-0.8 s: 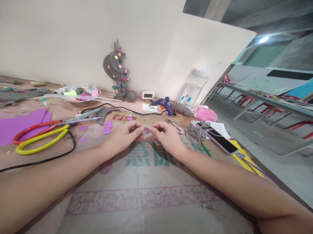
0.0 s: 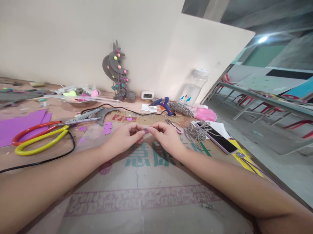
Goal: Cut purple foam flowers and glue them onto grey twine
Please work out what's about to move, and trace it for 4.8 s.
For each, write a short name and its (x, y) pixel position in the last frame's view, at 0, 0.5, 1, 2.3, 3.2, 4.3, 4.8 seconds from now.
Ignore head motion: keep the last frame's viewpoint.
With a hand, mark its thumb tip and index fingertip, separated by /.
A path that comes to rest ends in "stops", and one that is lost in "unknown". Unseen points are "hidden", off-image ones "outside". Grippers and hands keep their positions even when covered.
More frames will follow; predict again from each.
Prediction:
left hand: (146, 132)/(145, 134) (146, 133)/(144, 137) (146, 131)/(145, 134) (145, 130)/(144, 133) (139, 125)/(142, 127) (143, 129)/(147, 131) (144, 129)/(144, 133)

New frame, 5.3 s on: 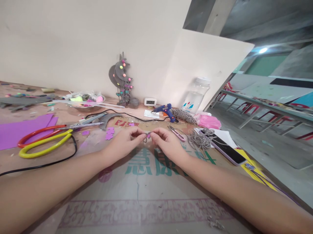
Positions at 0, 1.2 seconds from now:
left hand: (146, 136)/(146, 139) (140, 134)/(144, 137)

